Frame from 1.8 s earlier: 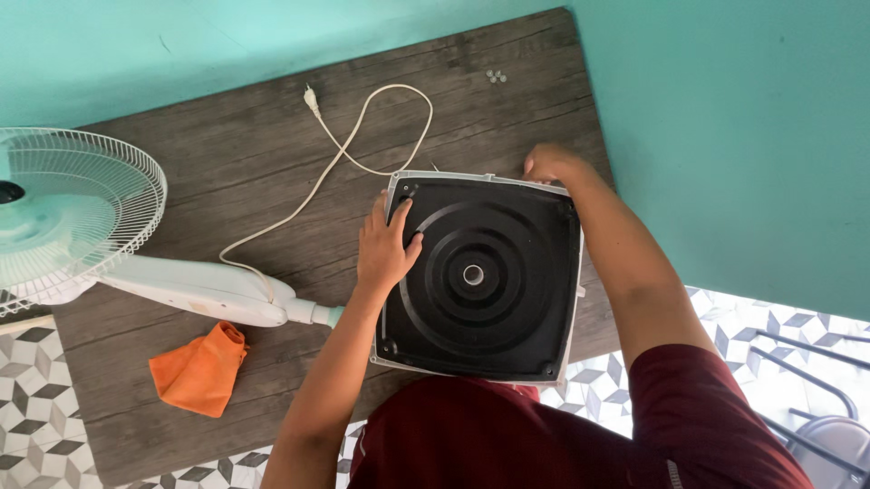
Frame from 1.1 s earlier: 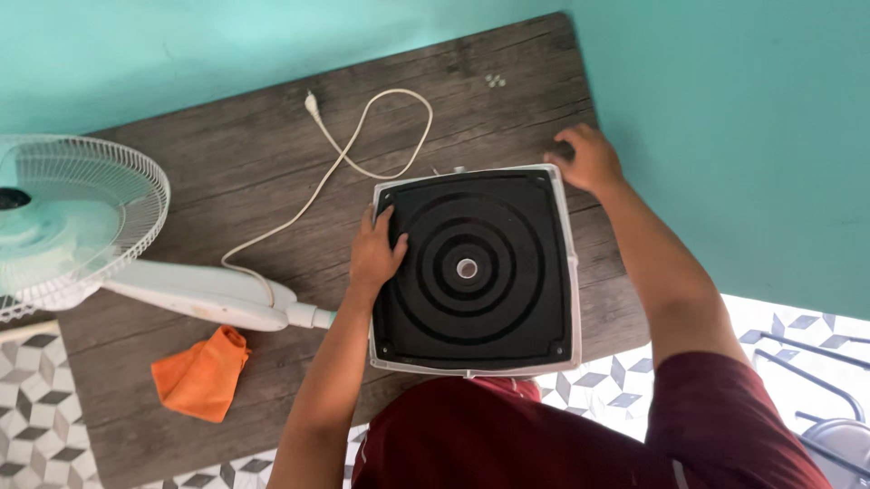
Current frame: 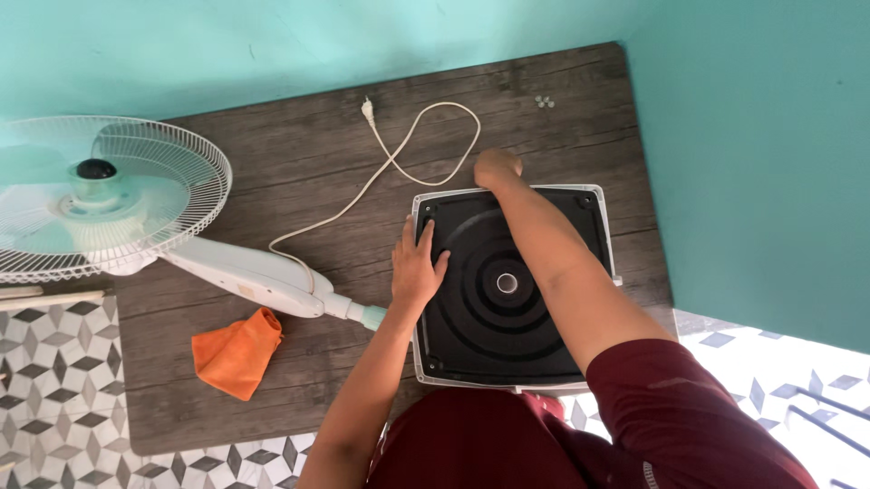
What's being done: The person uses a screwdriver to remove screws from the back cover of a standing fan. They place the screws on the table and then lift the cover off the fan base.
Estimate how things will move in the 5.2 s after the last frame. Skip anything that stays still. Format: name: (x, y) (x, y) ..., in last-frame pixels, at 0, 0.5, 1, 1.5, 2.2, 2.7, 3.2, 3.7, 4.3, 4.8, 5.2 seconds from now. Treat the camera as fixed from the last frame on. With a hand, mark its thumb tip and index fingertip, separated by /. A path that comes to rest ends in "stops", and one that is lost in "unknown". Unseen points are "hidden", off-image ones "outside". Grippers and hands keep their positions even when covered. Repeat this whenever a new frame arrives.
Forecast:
black square ringed base cover: (507, 284) (509, 290) (509, 286) (492, 288) (494, 283) (496, 285) (495, 287) (488, 286) (493, 294) (498, 288) (500, 284)
white square plastic fan base: (508, 284) (509, 290) (509, 287) (492, 289) (494, 285) (496, 286) (495, 288) (488, 287) (493, 295) (498, 292) (501, 288)
red-handled screwdriver: hidden (658, 168) (593, 431) (709, 446) (684, 432) (669, 428) (627, 438) (615, 394) (616, 432) (626, 421) (652, 376)
left hand: (446, 254)/(430, 220) (438, 272)/(424, 237) (413, 335)/(406, 309) (436, 370)/(388, 323) (440, 364)/(391, 315) (445, 364)/(395, 315) (495, 384)/(503, 350) (492, 374)/(496, 350) (498, 378)/(494, 353) (503, 360)/(494, 342) (511, 346)/(492, 334)
right hand: (487, 169)/(488, 168) (721, 78)/(730, 68) (509, 391)/(497, 374) (610, 395)/(606, 388) (596, 380)/(594, 373) (594, 378)/(591, 375) (550, 396)/(548, 395) (553, 373)/(555, 372) (555, 377)/(546, 374) (561, 371)/(554, 367) (574, 348)/(571, 345)

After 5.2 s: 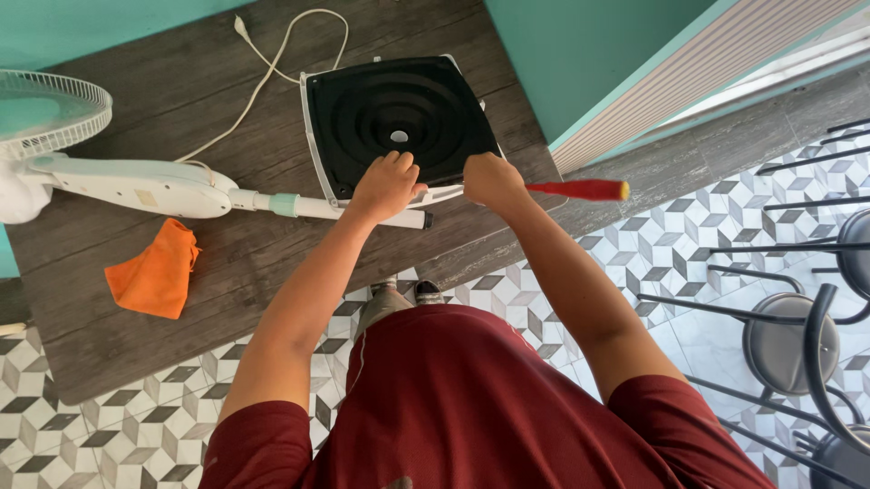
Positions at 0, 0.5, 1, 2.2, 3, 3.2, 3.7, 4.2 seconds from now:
black square ringed base cover: (398, 130) (391, 139) (392, 136) (393, 133) (407, 153) stops
white square plastic fan base: (400, 134) (389, 136) (392, 131) (384, 102) (392, 110) (386, 112) stops
red-handled screwdriver: (541, 187) (461, 189) (458, 191) (510, 120) hidden hidden hidden (456, 68)
left hand: (423, 190)/(405, 183) (422, 207)/(410, 184) (422, 213)/(412, 187) (413, 199)/(406, 181) (432, 222)/(422, 211) (434, 221)/(422, 210) (439, 222)/(427, 211) (438, 225)/(429, 214)
right hand: (477, 184)/(475, 186) (468, 195)/(470, 197) (464, 204)/(465, 207) (505, 85)/(500, 80) (454, 115)/(476, 93) (447, 121)/(465, 87) (408, 161)/(405, 158) (502, 121)/(511, 134)

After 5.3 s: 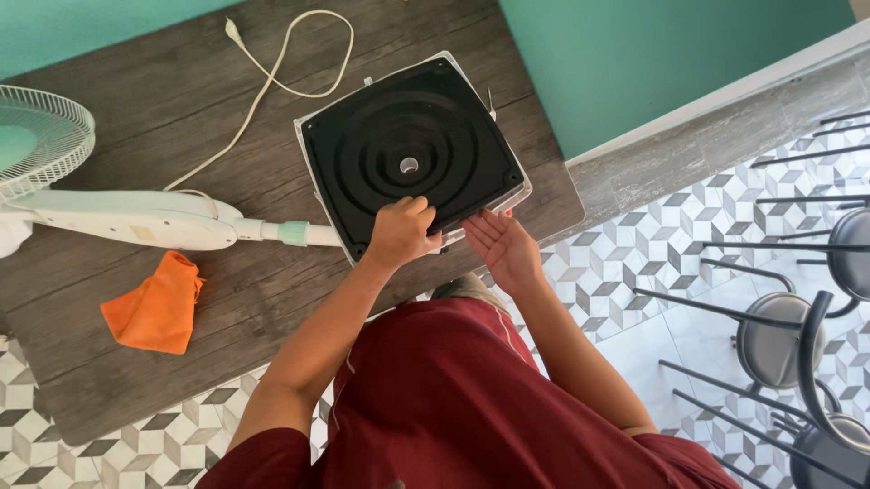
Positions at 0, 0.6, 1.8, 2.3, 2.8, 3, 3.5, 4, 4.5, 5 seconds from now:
black square ringed base cover: (409, 160) (396, 165) (402, 183) (405, 185) (400, 174) (403, 178) (401, 173) (396, 130) (377, 123) (427, 100)
white square plastic fan base: (412, 164) (387, 171) stops
left hand: (435, 231)/(424, 226) (426, 229)/(417, 217) (407, 238)/(382, 222) (342, 215)/(315, 228) (351, 222)/(336, 232) (353, 225)/(337, 239) (350, 223)/(333, 227) (323, 194)/(310, 184) (181, 137)/(251, 92) (289, 153)/(308, 97)
right hand: (506, 213)/(479, 211) (514, 183)/(473, 204) (471, 145)/(467, 158) (476, 155)/(470, 161) (478, 156)/(472, 144) (478, 164)/(473, 153) (481, 161)/(477, 145) (489, 131)/(489, 99) (478, 103)/(482, 72) (514, 83)/(519, 58)

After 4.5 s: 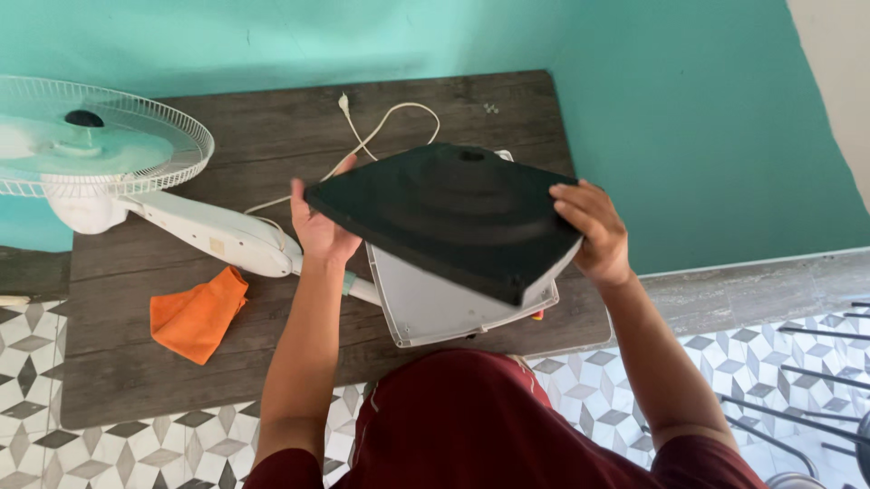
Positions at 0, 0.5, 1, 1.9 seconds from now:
black square ringed base cover: (455, 215) (501, 204) (506, 135) (500, 98)
left hand: (289, 184)/(355, 160) (370, 217)/(398, 173) (406, 121)/(419, 97) (419, 70)/(426, 78)
right hand: (549, 223)/(561, 203) (582, 209)/(590, 190) (588, 142)/(584, 131) (547, 115)/(554, 107)

